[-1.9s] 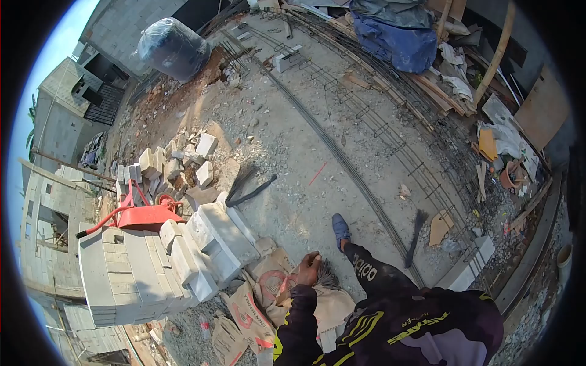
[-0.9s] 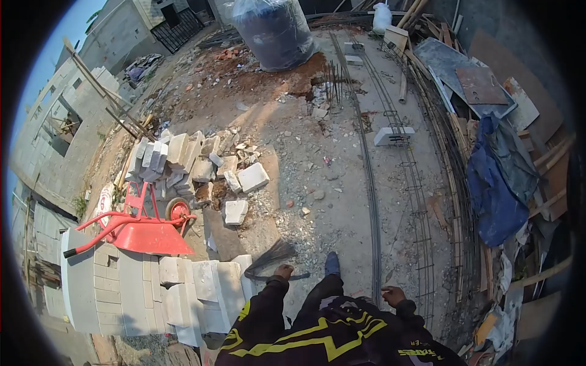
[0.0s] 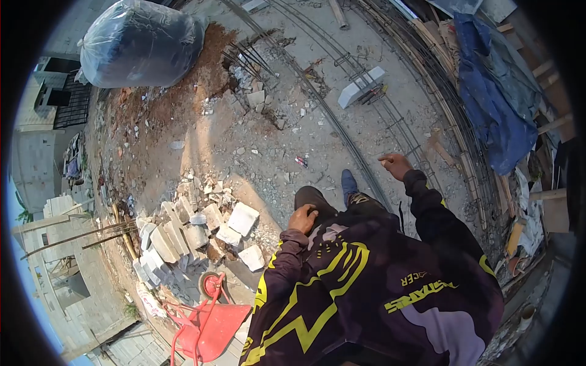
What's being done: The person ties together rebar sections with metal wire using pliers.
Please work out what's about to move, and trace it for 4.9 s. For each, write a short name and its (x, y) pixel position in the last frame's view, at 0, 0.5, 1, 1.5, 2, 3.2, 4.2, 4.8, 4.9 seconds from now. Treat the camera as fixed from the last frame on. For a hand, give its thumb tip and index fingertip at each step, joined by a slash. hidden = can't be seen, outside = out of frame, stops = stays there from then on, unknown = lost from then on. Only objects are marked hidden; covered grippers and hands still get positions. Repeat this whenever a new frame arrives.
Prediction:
left hand: (317, 213)/(314, 209) (284, 126)/(286, 126) (264, 101)/(267, 102) (279, 51)/(279, 55) (321, 35)/(321, 38) (370, 65)/(373, 67) (390, 53)/(390, 54) stops
right hand: (383, 165)/(380, 162) (319, 131)/(322, 130) (292, 97)/(303, 99) (304, 86)/(304, 89) (311, 57)/(312, 59) (367, 79)/(368, 79) (388, 56)/(387, 58) stops

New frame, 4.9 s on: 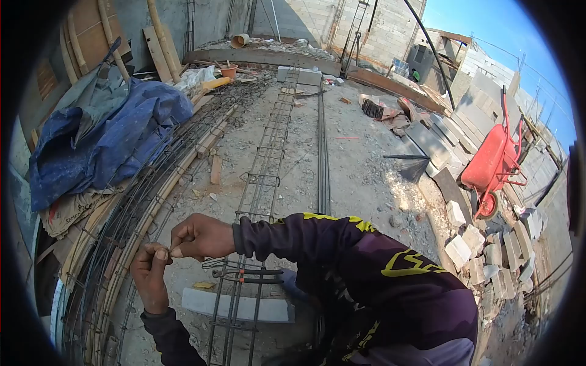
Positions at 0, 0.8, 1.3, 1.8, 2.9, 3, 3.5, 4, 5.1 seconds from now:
coiled metal tie wire: (210, 263) (185, 289) (208, 292) (203, 270) (173, 289) (175, 288) (193, 303) (243, 327) (220, 328)
left hand: (162, 250)/(165, 254) (156, 281)/(157, 272) (153, 297)/(138, 299) (170, 266)/(164, 259) (145, 268)/(146, 275) (151, 271)/(151, 278) (173, 297)/(180, 301) (209, 319)/(213, 327) (207, 324)/(215, 331)
right hand: (176, 254)/(180, 257) (164, 269)/(162, 271) (179, 273)/(181, 282) (172, 260)/(176, 269) (193, 293)/(187, 299) (194, 289)/(192, 290) (208, 308)/(201, 301) (249, 325)/(246, 322) (227, 325)/(229, 322)

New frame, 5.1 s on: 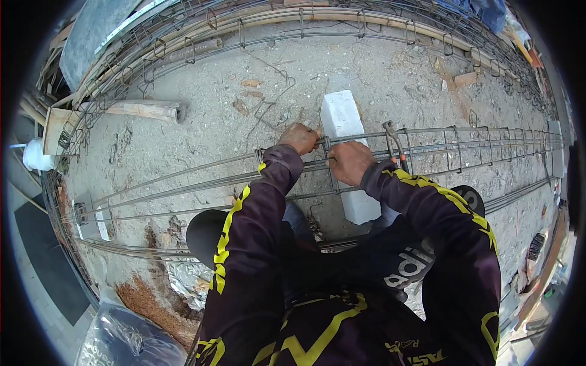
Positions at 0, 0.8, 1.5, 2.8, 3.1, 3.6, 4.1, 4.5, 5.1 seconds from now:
coiled metal tie wire: (323, 152) (326, 147) (325, 143) (326, 143) (326, 144) (325, 143) (334, 145) (326, 134) (329, 134)
left hand: (319, 133)/(312, 143) (323, 133)/(318, 136) (322, 134)/(320, 132) (319, 141)/(324, 135) (322, 134)/(318, 132) (322, 133)/(318, 131) (331, 146)/(320, 131) (331, 140)/(318, 134) (328, 139)/(318, 134)
right hand: (335, 164)/(337, 162) (332, 158)/(336, 155) (329, 162)/(334, 143) (333, 154)/(335, 140) (333, 154)/(337, 145) (333, 158)/(339, 152) (330, 144)/(339, 142) (327, 127)/(330, 127) (339, 126)/(335, 123)

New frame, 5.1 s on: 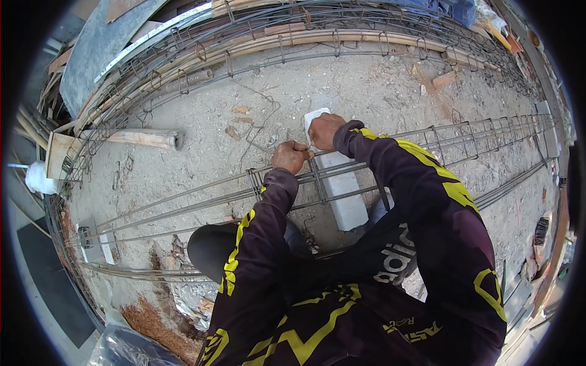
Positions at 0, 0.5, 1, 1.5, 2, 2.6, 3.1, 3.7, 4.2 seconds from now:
coiled metal tie wire: (311, 149) (312, 146) (324, 141) (320, 144) (327, 145) (331, 156) stops
right hand: (319, 141)/(316, 139) (319, 142)/(320, 139) (323, 149)/(319, 136) (320, 146)/(313, 135) (329, 144)/(320, 138) (345, 154)/(325, 144) (343, 151)/(324, 143) (343, 160)/(323, 145) (346, 153)/(324, 142)

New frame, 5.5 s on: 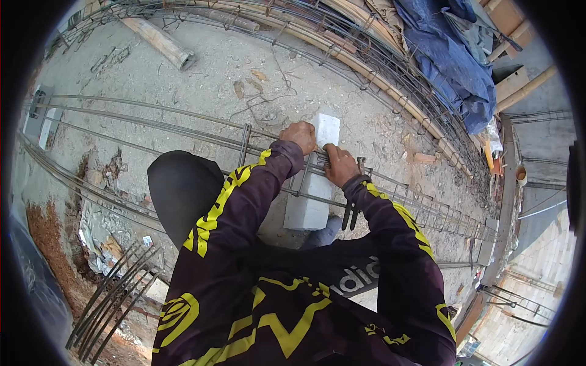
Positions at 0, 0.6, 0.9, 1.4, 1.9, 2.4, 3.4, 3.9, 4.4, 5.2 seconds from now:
coiled metal tie wire: (321, 159) (327, 166) (319, 164) (322, 166) (320, 167) (324, 159) (310, 155) (306, 155) (314, 154) (318, 145)
left hand: (312, 143)/(308, 140) (314, 147)/(308, 142) (313, 148)/(307, 143) (314, 147)/(309, 143) (313, 147)/(307, 142) (314, 148)/(308, 143) (304, 148)/(305, 142) (300, 152)/(306, 144) stops
right hand: (328, 166)/(328, 149) (335, 175)/(335, 160) (329, 171)/(328, 158) (326, 171)/(326, 158) (320, 172)/(320, 160) (321, 166)/(322, 159) (304, 172)/(307, 171) (308, 176)/(309, 173) (313, 162)/(317, 167) (323, 150)/(316, 140)

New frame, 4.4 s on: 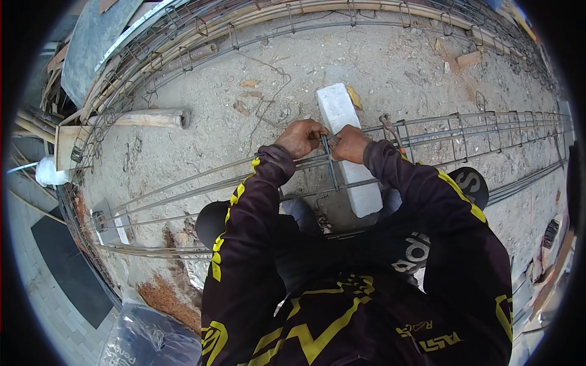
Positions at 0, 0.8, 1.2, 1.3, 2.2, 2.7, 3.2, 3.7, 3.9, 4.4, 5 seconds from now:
pliers with orange and black handles: (394, 137) (394, 137) (394, 137) (394, 137) (394, 137) (394, 137) (394, 137) (394, 137) (394, 137) (399, 154) (392, 94)
coiled metal tie wire: (331, 140) (330, 129) (325, 125) (329, 123) (328, 122) (319, 119) (319, 115) (325, 111) (321, 102) (326, 106) (326, 106)
left hand: (316, 145)/(324, 134) (316, 145)/(318, 134) (315, 144)/(309, 135) (316, 145)/(314, 138) (329, 144)/(317, 140) (328, 144)/(318, 139) (325, 143)/(318, 139) (325, 144)/(318, 139) (325, 143)/(319, 141) (326, 147)/(315, 140) (328, 147)/(319, 147)
right hand: (331, 152)/(341, 153) (334, 134)/(323, 128) (329, 131)/(318, 122) (331, 130)/(321, 120) (325, 129)/(322, 123) (323, 124)/(312, 123) (319, 122)/(314, 119) (327, 125)/(333, 119) (319, 118)/(325, 123) (398, 182)/(404, 134) (411, 113)/(400, 98)

